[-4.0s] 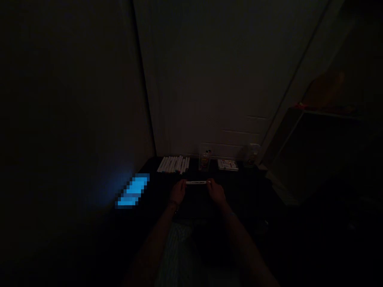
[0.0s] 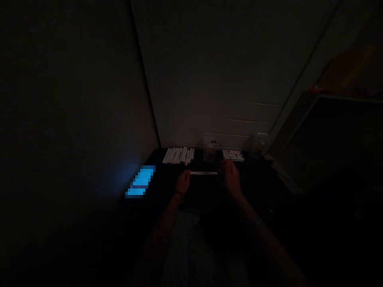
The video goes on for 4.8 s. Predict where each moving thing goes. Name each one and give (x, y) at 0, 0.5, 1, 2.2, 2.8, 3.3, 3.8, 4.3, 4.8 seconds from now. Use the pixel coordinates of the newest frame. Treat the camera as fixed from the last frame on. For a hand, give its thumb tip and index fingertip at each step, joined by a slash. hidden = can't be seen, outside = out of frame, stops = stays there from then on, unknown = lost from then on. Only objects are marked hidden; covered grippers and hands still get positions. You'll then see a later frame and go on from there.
left hand: (190, 172)/(192, 177) (190, 173)/(192, 173) stops
right hand: (222, 166)/(220, 165) (218, 172)/(215, 175) (216, 172)/(214, 171) stops

